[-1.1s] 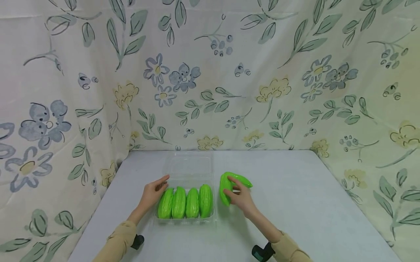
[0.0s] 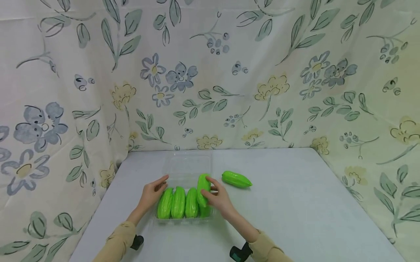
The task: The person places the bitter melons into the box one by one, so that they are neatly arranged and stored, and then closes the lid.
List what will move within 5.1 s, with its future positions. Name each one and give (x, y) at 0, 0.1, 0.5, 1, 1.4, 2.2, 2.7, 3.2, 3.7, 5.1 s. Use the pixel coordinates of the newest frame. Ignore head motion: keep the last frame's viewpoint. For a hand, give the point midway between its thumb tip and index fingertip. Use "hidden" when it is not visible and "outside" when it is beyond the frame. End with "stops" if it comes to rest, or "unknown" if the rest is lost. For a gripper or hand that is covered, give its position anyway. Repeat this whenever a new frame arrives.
green bitter melon: (203, 191) (202, 191) (194, 192) (183, 194) (176, 197) (172, 198) stops
right hand: (204, 185) (202, 185) (193, 186) (181, 189) (174, 191) (169, 193) stops

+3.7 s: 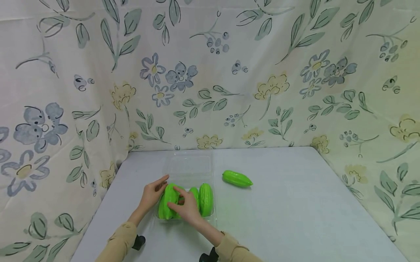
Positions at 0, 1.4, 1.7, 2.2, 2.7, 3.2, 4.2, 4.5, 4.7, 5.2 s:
right hand: (169, 196) (171, 194) (174, 195) (180, 196) (194, 193) (210, 179) (234, 180) stops

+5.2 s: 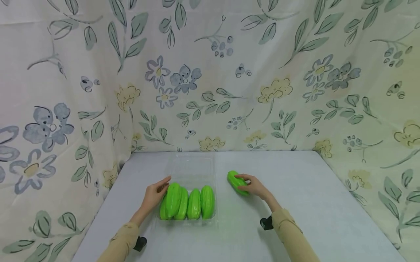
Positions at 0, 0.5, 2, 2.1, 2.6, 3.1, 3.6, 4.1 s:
green bitter melon: (238, 183) (237, 182) (234, 177) (233, 178) (224, 181) (214, 184) (209, 184) (203, 186)
right hand: (236, 183) (237, 181) (234, 177) (233, 177) (222, 179) (212, 182) (207, 183) (201, 184)

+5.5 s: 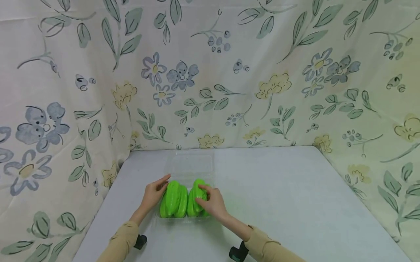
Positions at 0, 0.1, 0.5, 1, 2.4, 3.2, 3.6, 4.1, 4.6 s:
green bitter melon: (199, 196) (199, 196) (200, 196) (221, 184) stops
clear plastic clamshell box: (187, 200) (187, 200) (187, 200) (187, 200) (187, 200) (193, 200) (204, 192) (208, 192) (208, 192)
left hand: (168, 181) (167, 181) (168, 181) (168, 180) (161, 171) (168, 171) (177, 172) (179, 177) (177, 200)

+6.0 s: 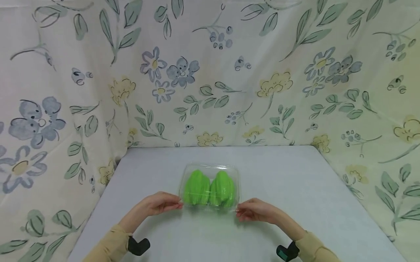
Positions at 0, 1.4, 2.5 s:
left hand: (180, 203) (190, 193) (185, 199)
right hand: (237, 211) (237, 207) (241, 203)

